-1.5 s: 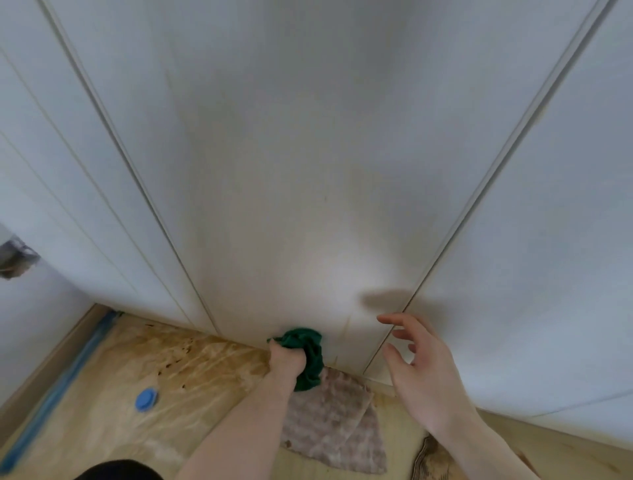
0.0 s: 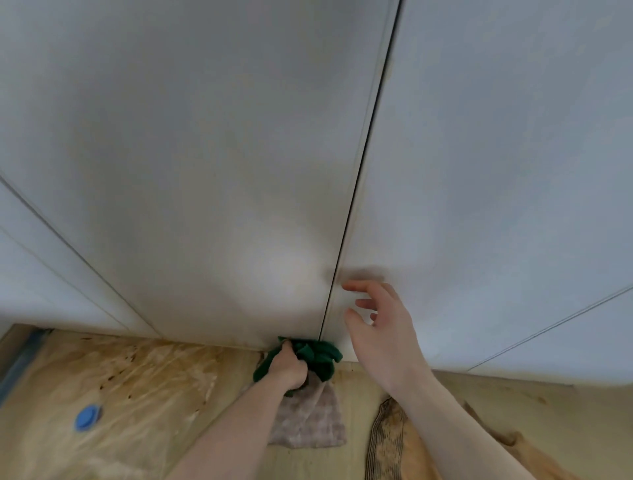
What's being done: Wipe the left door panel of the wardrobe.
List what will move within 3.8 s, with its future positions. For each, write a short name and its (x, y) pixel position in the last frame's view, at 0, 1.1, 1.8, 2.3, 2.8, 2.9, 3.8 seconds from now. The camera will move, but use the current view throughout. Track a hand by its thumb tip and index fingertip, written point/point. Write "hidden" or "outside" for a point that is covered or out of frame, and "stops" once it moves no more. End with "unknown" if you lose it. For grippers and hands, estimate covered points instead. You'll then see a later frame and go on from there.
green cleaning cloth: (307, 356) (201, 293) (262, 324) (203, 185) hidden hidden hidden
left hand: (298, 359)/(289, 341) (194, 303)/(176, 285) (242, 330)/(235, 321) (177, 177)/(146, 162) unknown
right hand: (352, 309)/(343, 285) (315, 318)/(299, 292) (302, 306)/(287, 284) (311, 245)/(283, 195) unknown

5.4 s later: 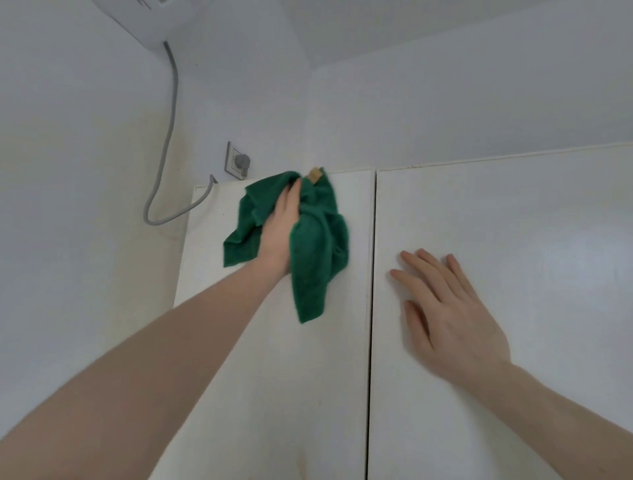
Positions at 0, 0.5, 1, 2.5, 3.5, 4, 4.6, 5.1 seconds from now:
green cleaning cloth: (305, 231) (260, 230) (254, 285) (284, 438) (320, 392) (312, 365) (312, 471) outside
left hand: (314, 204)/(296, 181) (273, 211)/(253, 180) (254, 252)/(263, 260) (315, 467)/(318, 392) (326, 366)/(325, 348) (317, 320)/(331, 304) (307, 421)/(301, 449) outside
right hand: (415, 302)/(399, 271) (420, 302)/(406, 275) (418, 301)/(405, 277) (426, 311)/(410, 292) (423, 364)/(407, 342) stops

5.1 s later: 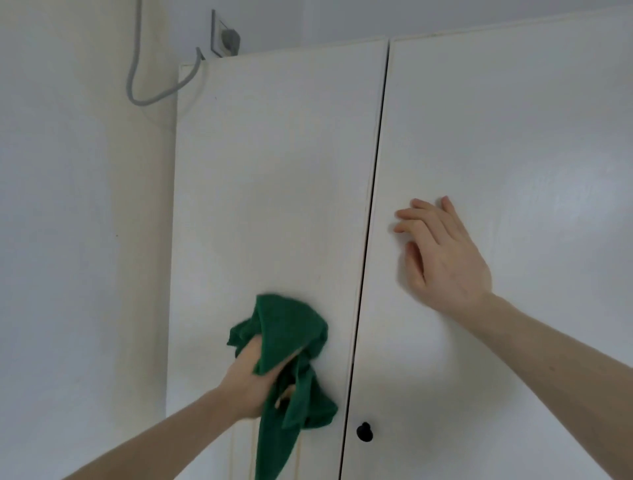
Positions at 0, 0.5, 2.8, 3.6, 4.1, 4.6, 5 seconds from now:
green cleaning cloth: (290, 361) (305, 300) (261, 357) (233, 477) (285, 353) outside outside
left hand: (306, 342)/(289, 354) (294, 268)/(320, 281) (284, 333)/(278, 306) (242, 441)/(240, 455) (296, 324)/(293, 307) (277, 470)/(289, 463) outside
right hand: (419, 244)/(404, 227) (417, 251)/(404, 231) (365, 324)/(352, 311) (364, 324)/(354, 315) (366, 326)/(354, 315) (364, 323)/(353, 315) (367, 328)/(354, 321)

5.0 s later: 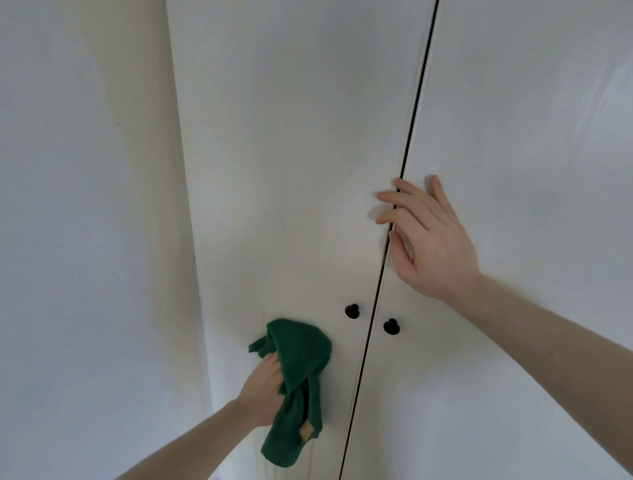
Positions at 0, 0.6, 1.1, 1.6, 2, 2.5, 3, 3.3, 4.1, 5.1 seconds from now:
green cleaning cloth: (298, 381) (287, 288) (273, 389) (297, 308) (318, 341) (306, 401) (270, 292) (281, 323) (284, 353) (303, 409)
left hand: (303, 383)/(292, 390) (298, 266)/(289, 241) (280, 360)/(279, 374) (310, 278)/(309, 285) (330, 329)/(311, 333) (308, 407)/(315, 390) (264, 247)/(271, 265) (271, 285)/(278, 304) (285, 315)/(290, 339) (312, 411)/(314, 409)
right hand: (404, 227)/(389, 220) (381, 291)/(368, 272) (373, 288)/(364, 274) (379, 289)/(366, 275) (380, 286)/(369, 275) (379, 286)/(370, 280) stops

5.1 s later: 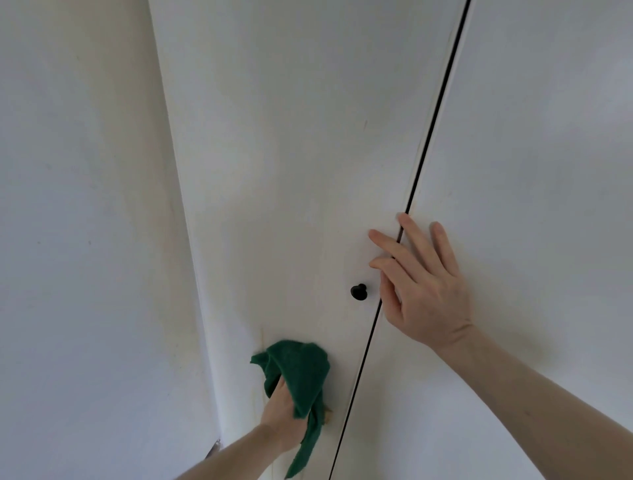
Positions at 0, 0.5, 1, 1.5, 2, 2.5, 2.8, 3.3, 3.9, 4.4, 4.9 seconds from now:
green cleaning cloth: (302, 388) (277, 296) (267, 314) (261, 384) (286, 304) (278, 368) (267, 393) (330, 352) (298, 420) (296, 334) (314, 387)
left hand: (311, 391)/(313, 389) (277, 264)/(277, 286) (268, 283)/(266, 295) (248, 332)/(252, 348) (279, 297)/(273, 284) (268, 349)/(268, 358) (255, 368)/(260, 379) (320, 345)/(319, 336) (291, 407)/(299, 409) (289, 323)/(291, 316) (306, 376)/(306, 372)
right hand: (393, 266)/(383, 262) (389, 287)/(372, 271) (379, 286)/(366, 261) (379, 285)/(366, 264) (383, 287)/(370, 269) (379, 287)/(368, 275) (380, 288)/(368, 276) (382, 287)/(371, 277) (380, 286)/(371, 277) (384, 342)/(370, 325) (391, 400)/(375, 384)

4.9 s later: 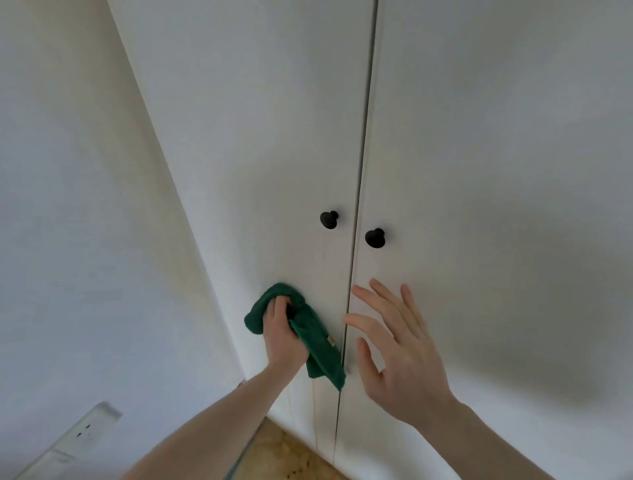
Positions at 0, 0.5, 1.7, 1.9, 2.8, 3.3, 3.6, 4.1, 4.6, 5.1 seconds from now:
green cleaning cloth: (305, 329) (291, 339) (257, 339) (263, 311) (269, 379) (295, 330) (299, 382) (289, 361) (313, 386) (293, 385)
left hand: (298, 318)/(296, 313) (280, 321)/(286, 312) (245, 323)/(245, 317) (257, 289)/(255, 284) (260, 356)/(268, 359) (285, 309)/(282, 303) (293, 365)/(294, 356) (277, 348)/(278, 333) (313, 370)/(315, 364) (280, 363)/(287, 360)
right hand: (366, 335)/(348, 318) (356, 351)/(339, 337) (360, 384)/(354, 348) (355, 371)/(361, 332) (351, 376)/(379, 326) stops

